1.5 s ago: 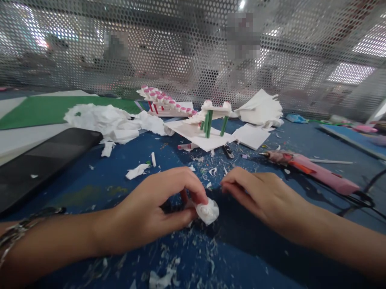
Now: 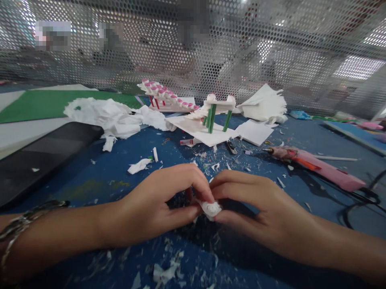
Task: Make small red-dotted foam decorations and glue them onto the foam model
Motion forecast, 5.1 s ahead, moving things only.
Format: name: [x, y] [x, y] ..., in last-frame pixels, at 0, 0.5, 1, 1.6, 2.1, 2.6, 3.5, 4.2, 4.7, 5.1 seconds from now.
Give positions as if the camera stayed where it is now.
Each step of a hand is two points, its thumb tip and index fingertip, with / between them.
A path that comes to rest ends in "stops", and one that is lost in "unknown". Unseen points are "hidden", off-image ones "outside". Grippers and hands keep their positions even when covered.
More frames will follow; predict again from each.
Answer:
left hand: [195, 204]/[207, 209] [199, 202]/[211, 214] [199, 199]/[213, 213] [200, 198]/[211, 209] [201, 197]/[205, 200] [200, 195]/[205, 198] [208, 207]/[207, 204] [209, 207]/[206, 206] [207, 212]/[206, 214] [209, 214]/[208, 215]
right hand: [213, 217]/[204, 215] [215, 213]/[204, 216] [216, 215]/[206, 219] [220, 205]/[214, 223] [216, 214]/[217, 209] [224, 205]/[220, 215] [224, 203]/[221, 212] [213, 218]/[215, 207] [224, 217]/[217, 224] [225, 214]/[222, 231]

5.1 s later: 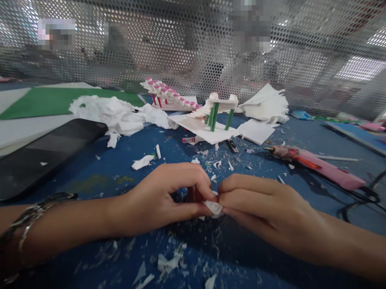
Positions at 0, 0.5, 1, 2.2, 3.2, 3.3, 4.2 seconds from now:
twisted white tissue wad: [213, 209] [217, 206] [214, 200] [214, 205] [214, 219] [213, 215] [221, 214]
left hand: [211, 208]/[211, 209] [213, 207]/[212, 205] [206, 193]/[213, 191] [212, 206]/[217, 217] [217, 236]/[224, 240] [223, 230]/[223, 236] [218, 211]/[220, 230]
right hand: [227, 207]/[224, 224] [230, 202]/[228, 222] [226, 201]/[222, 205] [227, 225]/[232, 224] [232, 227]/[252, 256] [232, 225]/[251, 254] [222, 231]/[241, 238]

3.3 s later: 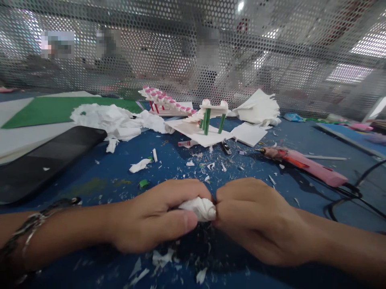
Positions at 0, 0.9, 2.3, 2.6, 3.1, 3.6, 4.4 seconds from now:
twisted white tissue wad: [201, 210] [209, 209] [203, 199] [203, 199] [202, 196] [204, 194] [203, 193]
left hand: [206, 220]/[210, 228] [206, 206]/[209, 224] [203, 192]/[205, 213] [202, 190]/[202, 211] [202, 187]/[201, 211] [208, 194]/[216, 201] [203, 188]/[210, 203]
right hand: [217, 218]/[234, 243] [209, 223]/[227, 229] [220, 176]/[213, 184] [219, 184]/[213, 190] [220, 178]/[234, 199] [220, 181]/[232, 200] [218, 198]/[222, 192]

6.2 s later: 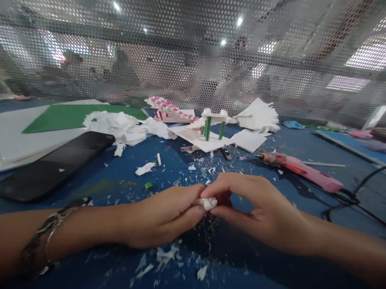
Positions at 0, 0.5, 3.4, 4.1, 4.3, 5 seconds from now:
twisted white tissue wad: [208, 203] [210, 207] [215, 244] [215, 243] [216, 243] [214, 236]
foam model with green pillars: [207, 132] [207, 132] [207, 132] [202, 132] [210, 123] [232, 125]
pink hot glue gun: [303, 170] [303, 170] hidden [334, 163] stops
left hand: [206, 208]/[215, 217] [208, 208]/[213, 224] [214, 260]/[195, 253] [212, 262]/[194, 256] [213, 262]/[196, 254] [211, 245]/[196, 244]
right hand: [212, 210]/[203, 202] [214, 217]/[203, 209] unknown

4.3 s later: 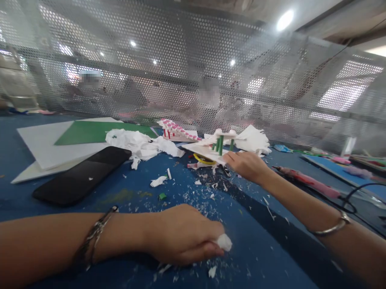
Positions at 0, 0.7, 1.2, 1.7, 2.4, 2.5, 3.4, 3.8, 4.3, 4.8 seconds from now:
twisted white tissue wad: [224, 242] [224, 234] [215, 193] [209, 179] [208, 175] [209, 177] [212, 182] [213, 184] [215, 186] [211, 181]
foam model with green pillars: [217, 147] [231, 149] [234, 150] stops
red and yellow scissors: [202, 160] [202, 160] [201, 157] [236, 158] [235, 200] [235, 200] [233, 207] [235, 206] [229, 207] [227, 203]
left hand: [223, 257]/[208, 253] [221, 242]/[208, 244] [215, 198]/[211, 211] [209, 182]/[209, 197] [206, 181]/[210, 189] [206, 184]/[212, 195] [207, 191]/[207, 211] [210, 192]/[206, 212] [210, 195]/[208, 214] [209, 192]/[205, 213]
right hand: [232, 159]/[227, 162] [237, 160]/[232, 159] [204, 159]/[207, 160] [227, 164]/[232, 168] [223, 221]/[232, 199] [221, 223]/[232, 200] [217, 224]/[232, 210] [218, 215]/[240, 213] [211, 228]/[229, 208] [212, 223]/[231, 208]

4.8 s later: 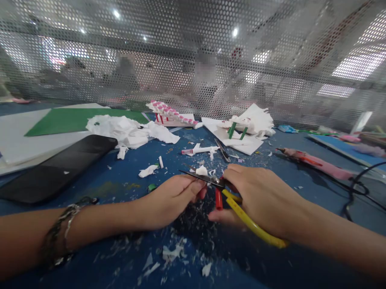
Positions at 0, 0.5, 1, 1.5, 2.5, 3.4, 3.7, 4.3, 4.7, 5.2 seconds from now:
twisted white tissue wad: [201, 172] [204, 175] [205, 180] [164, 173] hidden [144, 131] stops
small white tissue ball: hidden hidden [181, 153] hidden hidden [199, 164] [199, 166] [198, 169] [193, 164] [187, 161]
red and yellow scissors: [224, 194] [225, 197] [230, 194] [232, 157] [200, 129] stops
white pen with red end: [199, 150] [199, 150] [199, 150] [199, 150] [199, 150] [199, 150] [199, 150] [199, 150] [201, 149] [254, 143]
left hand: [204, 182]/[198, 205] [205, 185]/[199, 208] [207, 185]/[197, 208] [169, 180]/[173, 187] [168, 147]/[172, 142] [201, 161]/[204, 166] [204, 165]/[206, 164] [204, 170]/[200, 168] [200, 159]/[199, 163] [190, 156]/[193, 160]
right hand: [206, 218]/[230, 197] [206, 216]/[233, 199] [211, 211]/[238, 203] [229, 161]/[242, 166] [180, 143]/[177, 143] [201, 167]/[192, 159] [200, 171]/[198, 168] [213, 149]/[205, 146] [212, 148]/[208, 150] [228, 137]/[220, 139]

